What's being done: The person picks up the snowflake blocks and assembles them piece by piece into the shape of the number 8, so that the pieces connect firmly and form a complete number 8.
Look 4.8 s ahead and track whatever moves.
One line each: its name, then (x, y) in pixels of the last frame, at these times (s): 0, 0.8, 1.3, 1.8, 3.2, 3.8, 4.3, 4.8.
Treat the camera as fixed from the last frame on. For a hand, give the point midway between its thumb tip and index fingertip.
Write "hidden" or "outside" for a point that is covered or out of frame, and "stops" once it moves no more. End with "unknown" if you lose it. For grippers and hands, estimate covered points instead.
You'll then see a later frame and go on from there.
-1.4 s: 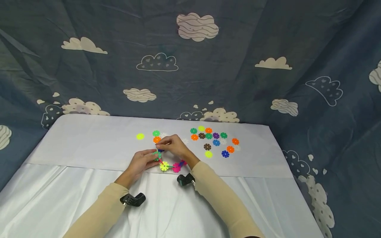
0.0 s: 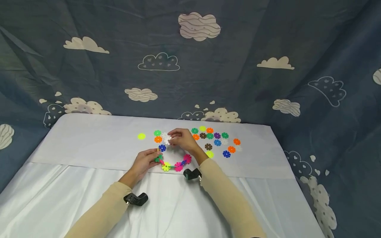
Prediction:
white snowflake block: (168, 139) (159, 144) (159, 145) (158, 148) (157, 149) (157, 150) (156, 150) (155, 152)
right hand: (174, 138) (166, 142) (166, 143) (165, 145) (167, 143) (164, 139) (163, 140) (168, 136)

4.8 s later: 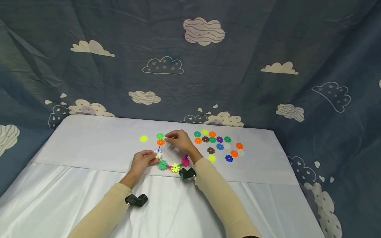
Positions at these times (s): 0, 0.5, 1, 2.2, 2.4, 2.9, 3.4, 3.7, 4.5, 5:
white snowflake block: (158, 155) (157, 158) (157, 160) (158, 159) (158, 160) (158, 161) stops
dark blue snowflake block: (159, 149) (158, 151) (158, 151) (159, 152) (159, 153) (158, 155) stops
white snowflake block: hidden (168, 143) (168, 144) (158, 145) (158, 147) (156, 149) stops
translucent whitish snowflake block: (168, 137) (168, 137) (168, 137) (168, 137) (168, 137) (168, 137) (168, 137) (168, 138) (163, 144) (160, 147)
right hand: (171, 138) (176, 143) (174, 141) (165, 143) (165, 144) (163, 146) (174, 137) (173, 139) (169, 144) (166, 145)

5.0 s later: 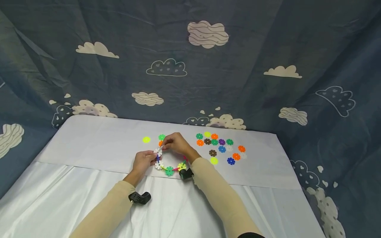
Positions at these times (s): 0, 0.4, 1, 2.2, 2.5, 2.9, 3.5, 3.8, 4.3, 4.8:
white snowflake block: (159, 165) (161, 166) (159, 169) (163, 168) (163, 169) (164, 170) stops
dark blue snowflake block: (158, 159) (160, 160) (158, 162) (161, 163) (161, 163) (161, 164) stops
white snowflake block: (158, 152) (160, 153) (159, 158) (159, 158) (159, 159) (158, 160) stops
translucent whitish snowflake block: (162, 148) (164, 149) (162, 152) (164, 152) (162, 153) (160, 154) stops
light green snowflake block: (162, 137) (162, 137) (162, 137) (162, 137) (162, 137) (162, 137) (162, 137) (162, 137) (164, 141) (167, 145)
right hand: (168, 147) (169, 148) (169, 145) (171, 140) (169, 142) (168, 145) (169, 138) (168, 137) (171, 139) (174, 145)

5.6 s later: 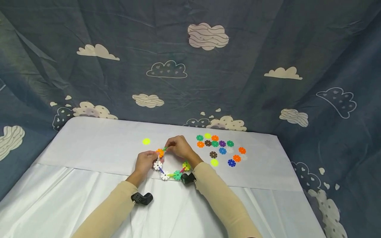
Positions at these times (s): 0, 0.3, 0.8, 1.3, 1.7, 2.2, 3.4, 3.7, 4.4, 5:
chain of linked multicolored snowflake blocks: (173, 175) (173, 176) (174, 176) (171, 173) (171, 173) (170, 171) (171, 168) stops
white snowflake block: (158, 165) (157, 166) (160, 169) (158, 173) (158, 174) (158, 173) (157, 166) (156, 166) stops
translucent whitish snowflake block: (159, 159) (158, 160) (160, 163) (157, 167) (157, 168) (157, 167) (157, 160) (157, 161) stops
orange snowflake block: (160, 153) (160, 154) (160, 156) (155, 161) (155, 162) (156, 161) (160, 155) (160, 156) (159, 156) (157, 157)
light green snowflake block: (164, 150) (164, 151) (163, 152) (159, 156) (158, 158) (159, 156) (163, 149) (162, 152) stops
neon yellow snowflake block: (146, 141) (146, 141) (146, 141) (146, 141) (146, 142) (158, 143) (168, 146) (167, 148) stops
left hand: (164, 153) (164, 155) (166, 154) (165, 156) (164, 156) (165, 154) (169, 150) (169, 151) (171, 147) (169, 147)
right hand: (171, 148) (171, 150) (169, 151) (165, 145) (154, 142) (163, 141) (175, 144) (174, 145) (176, 146) (209, 141)

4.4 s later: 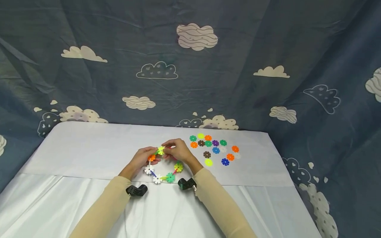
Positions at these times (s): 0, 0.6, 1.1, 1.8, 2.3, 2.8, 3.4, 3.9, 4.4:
orange snowflake block: (194, 145) (194, 145) (194, 145) (194, 146) (186, 144) (165, 144) (162, 149) stops
right hand: (169, 147) (202, 141) (201, 144) (201, 146) (193, 144) (173, 144) (170, 150) stops

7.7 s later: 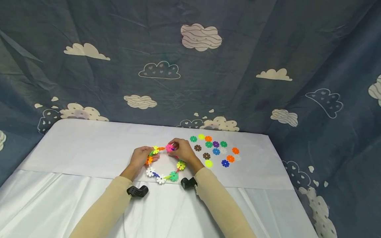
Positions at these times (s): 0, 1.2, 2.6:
chain of linked multicolored snowflake blocks: (166, 167) (164, 169) (163, 159)
orange snowflake block: (149, 160) (150, 161) (166, 139)
light green snowflake block: (152, 154) (152, 156) (171, 142)
neon yellow snowflake block: (156, 150) (157, 151) (176, 146)
orange snowflake block: (161, 149) (163, 151) (177, 152)
left hand: (159, 149) (161, 150) (166, 141)
right hand: (174, 149) (172, 151) (184, 155)

